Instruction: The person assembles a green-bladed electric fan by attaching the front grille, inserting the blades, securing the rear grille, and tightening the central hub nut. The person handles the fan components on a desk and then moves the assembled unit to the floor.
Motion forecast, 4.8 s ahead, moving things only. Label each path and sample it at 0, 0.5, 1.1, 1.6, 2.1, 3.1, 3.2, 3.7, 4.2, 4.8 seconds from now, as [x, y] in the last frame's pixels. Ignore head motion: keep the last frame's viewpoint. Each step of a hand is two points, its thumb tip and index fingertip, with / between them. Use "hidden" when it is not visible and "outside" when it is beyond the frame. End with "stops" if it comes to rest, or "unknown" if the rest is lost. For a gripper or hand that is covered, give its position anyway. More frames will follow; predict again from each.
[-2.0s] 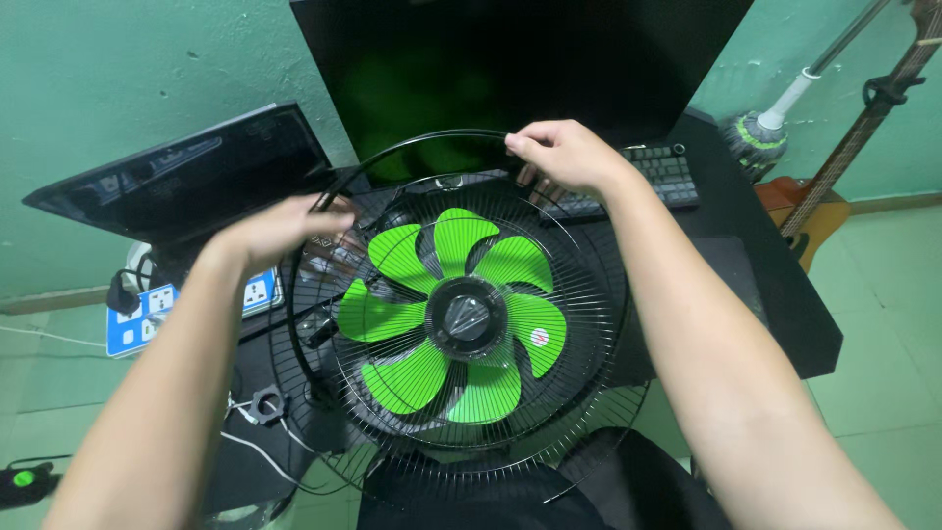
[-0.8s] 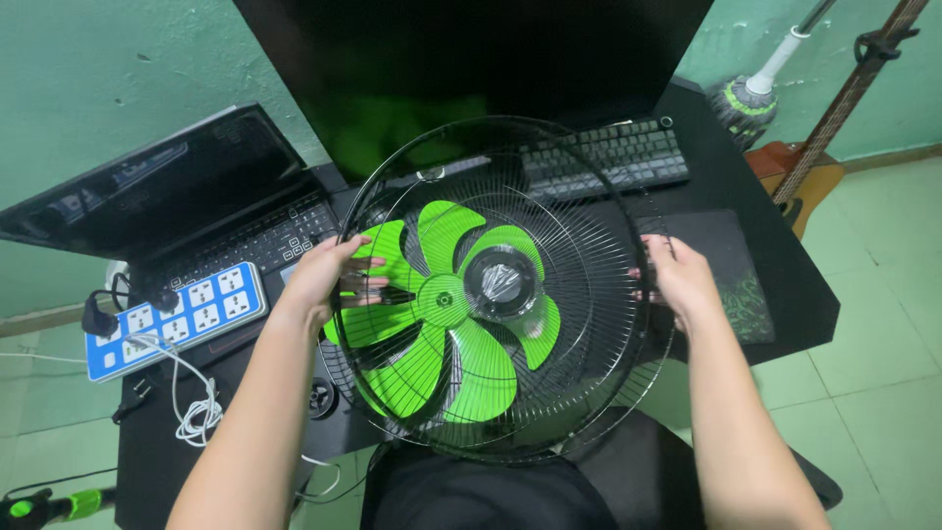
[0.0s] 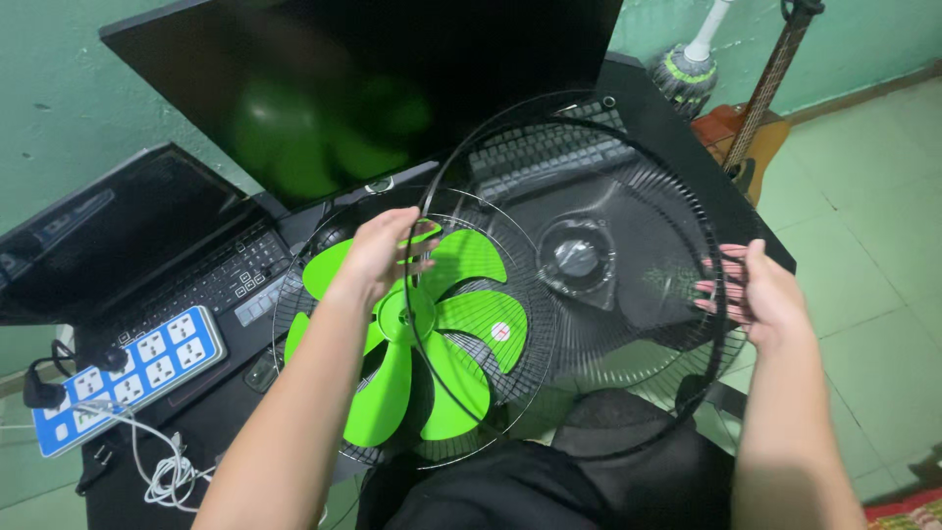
front wire grille with round center badge: [575, 258] [646, 231] [695, 219] [677, 283] stops
black plastic rim ring: [565, 287] [623, 250] [653, 263] [672, 249] [706, 210] [404, 319] [404, 315] [443, 281] [442, 287] [462, 320]
green seven-blade fan propeller: [406, 315] [406, 315] [406, 315] [406, 315] [406, 315] [404, 340] [405, 338] [423, 296] [484, 261] [647, 266]
left hand: [414, 212]/[421, 215] [487, 227]/[481, 217] [525, 236]/[518, 220] [538, 235]/[532, 215] [553, 224]/[552, 205] [230, 375]/[241, 365] [229, 378]/[240, 368] [245, 349]/[262, 336] [257, 352]/[274, 342] [295, 352]/[310, 344]
right hand: [757, 240]/[718, 251] [822, 262]/[780, 268] [812, 306]/[819, 292] [826, 316]/[817, 312] [847, 295]/[850, 284] [451, 346]/[461, 327] [449, 343]/[465, 338] [484, 301]/[501, 309] [547, 269]/[574, 277] [690, 291]/[710, 314]

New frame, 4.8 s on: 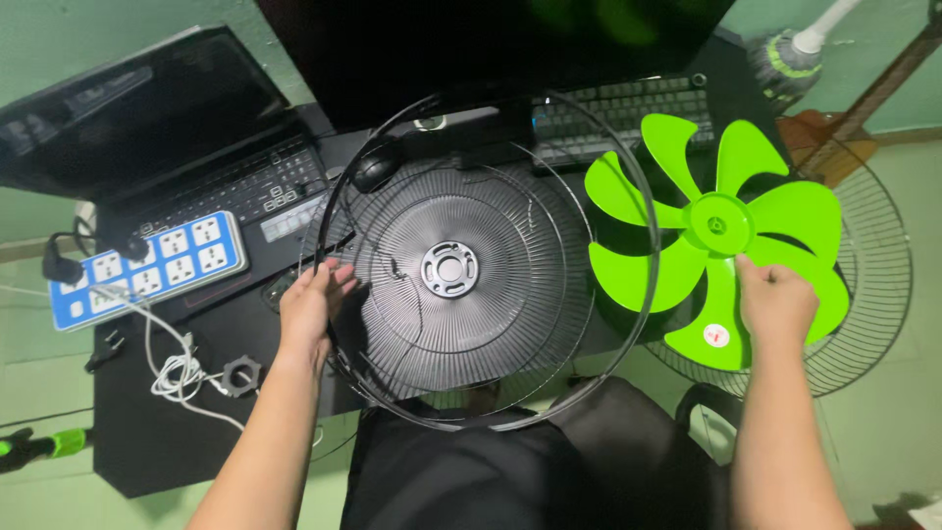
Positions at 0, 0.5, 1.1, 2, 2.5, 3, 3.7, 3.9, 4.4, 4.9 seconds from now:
black plastic rim ring: [489, 261] [530, 273] [586, 273] [569, 258] [583, 251] stops
left hand: [323, 267]/[338, 262] [377, 259]/[388, 254] [438, 275]/[429, 261] [388, 269]/[382, 260] [329, 265]/[320, 256] [443, 313]/[431, 275] [470, 306]/[449, 259] [471, 304]/[451, 260] [470, 306]/[463, 262] [412, 280]/[417, 260]
right hand: [741, 261]/[755, 288] [725, 268]/[737, 275] [732, 263]/[739, 276] [700, 251]/[723, 236] [561, 263]/[573, 238] [479, 306]/[486, 271] [473, 329]/[479, 287] [472, 326]/[478, 286] [458, 314]/[468, 296] [523, 255]/[536, 240]

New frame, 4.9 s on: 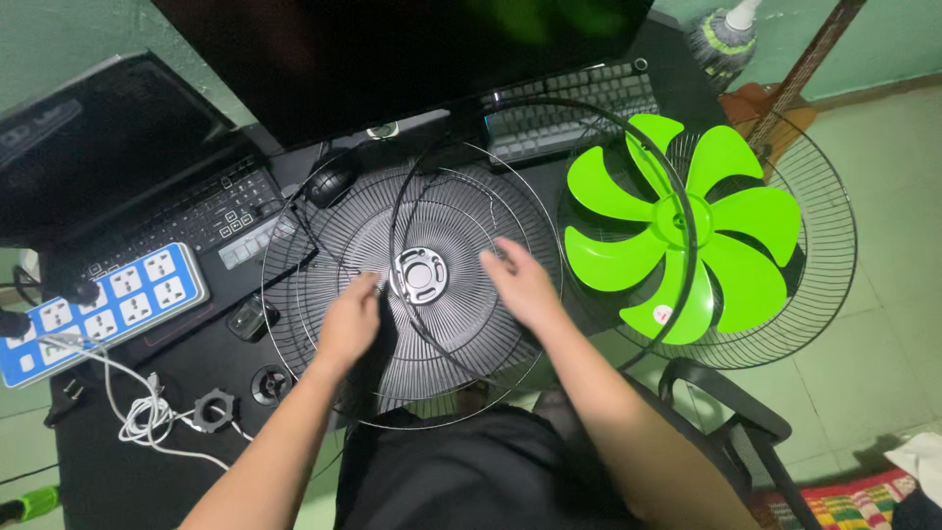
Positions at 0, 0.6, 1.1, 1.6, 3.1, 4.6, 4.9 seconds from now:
black scalloped lock nut: [213, 409] [215, 402] [216, 396] hidden hidden [343, 330] [362, 321]
round black blade cap nut: [271, 384] [271, 384] [271, 384] [258, 372] [283, 394] [332, 321] [352, 306]
left hand: [376, 293]/[380, 273] [219, 386]/[194, 381] [242, 382]/[210, 377] [272, 369]/[236, 364] [312, 389]/[265, 366] [335, 323]/[332, 305] [348, 295]/[354, 293]
right hand: [486, 261]/[498, 244] [468, 275]/[475, 256] [462, 285]/[465, 266] [457, 298]/[458, 279] [397, 311]/[395, 288] [354, 334]/[352, 301] [377, 319]/[376, 295]

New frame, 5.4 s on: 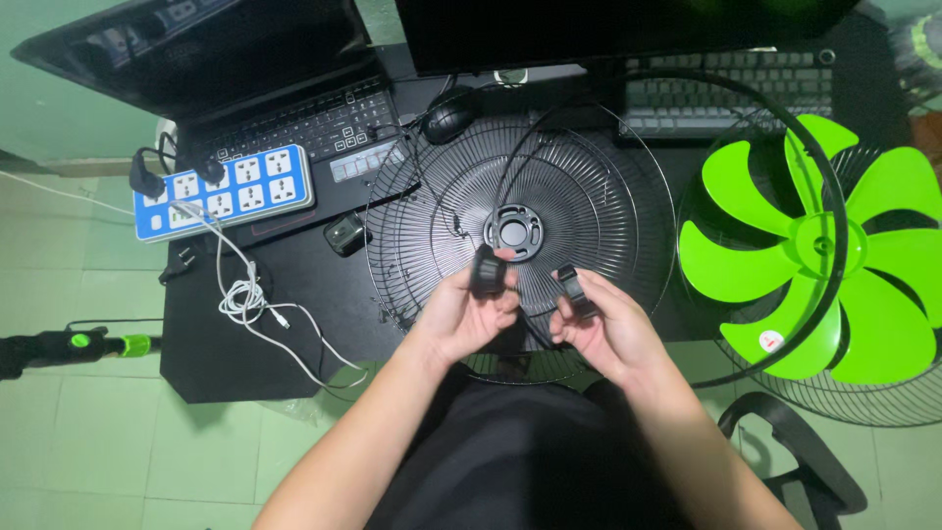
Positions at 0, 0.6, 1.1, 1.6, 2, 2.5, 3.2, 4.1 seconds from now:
rear wire grille with slotted hub: [512, 233] [512, 233] [512, 233] [512, 233] [503, 236] [488, 233] [415, 236] [375, 258]
black scalloped lock nut: [486, 271] [515, 289] [542, 297] [515, 265] [490, 283] [494, 288] [533, 263] [554, 238]
round black blade cap nut: [574, 291] [557, 292] [556, 298] [542, 292] [521, 303] [531, 302] [569, 278] [582, 251]
left hand: [484, 259]/[508, 254] [510, 276]/[515, 263] [557, 318]/[547, 260] [399, 223]/[384, 200] [375, 256]/[373, 246] [349, 244]/[360, 241] [257, 271]/[269, 262] [216, 312]/[228, 302]
right hand: [586, 277]/[559, 277] [577, 278]/[561, 265] [568, 276]/[550, 275] [535, 246]/[523, 255] [505, 269]/[497, 273] [507, 273]/[506, 286] [546, 247]/[543, 251] [573, 214]/[566, 220]

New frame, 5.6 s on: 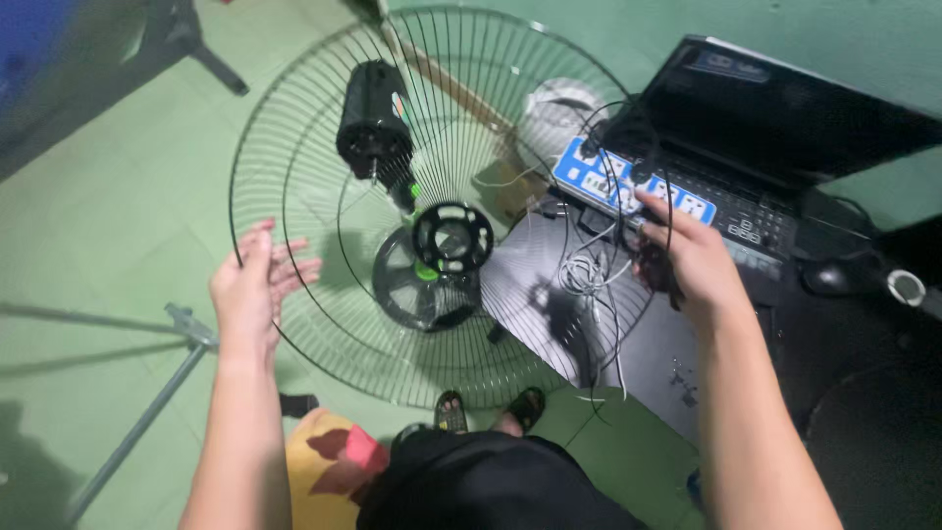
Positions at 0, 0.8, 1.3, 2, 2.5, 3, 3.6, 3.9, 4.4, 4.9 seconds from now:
rear wire grille with slotted hub: [452, 238] [369, 173] [374, 200] [353, 177] [369, 171] [365, 164] [368, 162] [390, 174] [393, 179] [389, 184]
black scalloped lock nut: [651, 265] hidden hidden hidden [420, 64] [414, 73] [418, 85] [423, 69] [403, 164] [391, 219]
round black blade cap nut: [670, 280] hidden hidden [436, 81] [432, 60] [427, 69] [432, 83] [441, 72] [419, 182] [407, 244]
left hand: [262, 240]/[274, 227] [197, 176]/[219, 172] [252, 234]/[263, 236] [338, 212]/[351, 219] [384, 172]/[400, 202] [383, 174]/[395, 183] [389, 181]/[404, 180] [389, 182]/[403, 182] [389, 185]/[400, 190] [384, 190]/[385, 200]
right hand: [646, 232]/[638, 200] [526, 145]/[533, 152] [483, 146]/[495, 151] [421, 103]/[430, 93] [418, 98]/[417, 79] [404, 130]/[405, 86] [402, 145]/[413, 99] [406, 100]/[424, 82] [370, 201]/[374, 211] [389, 201]/[390, 200]

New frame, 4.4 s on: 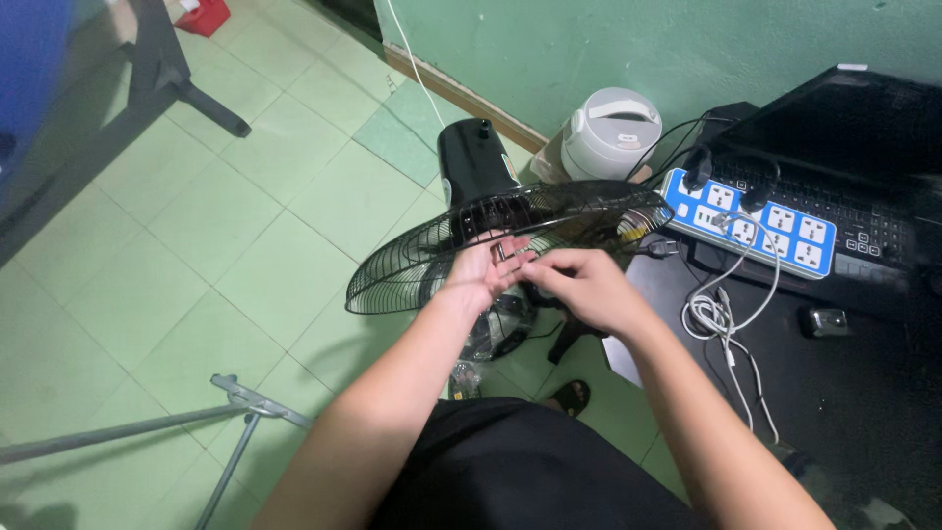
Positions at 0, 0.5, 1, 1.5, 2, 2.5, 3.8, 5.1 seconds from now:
black scalloped lock nut: [569, 228] [518, 273] [516, 274] [517, 290] [576, 295] [620, 272] [620, 204] [620, 190]
round black blade cap nut: [595, 247] [543, 299] [535, 305] [542, 316] [587, 304] [625, 295] hidden hidden
left hand: [499, 231]/[512, 235] [497, 239]/[499, 250] [480, 239]/[500, 250] [482, 241]/[500, 252] [477, 243]/[495, 245] [471, 244]/[492, 250] [464, 227]/[497, 246] [484, 229]/[487, 243]
right hand: [532, 273]/[529, 281] [515, 254]/[509, 251] [520, 252]/[509, 251] [513, 263]/[503, 251] [595, 280]/[593, 280] [641, 247]/[639, 240] [639, 183]/[634, 179] [639, 169]/[634, 168]

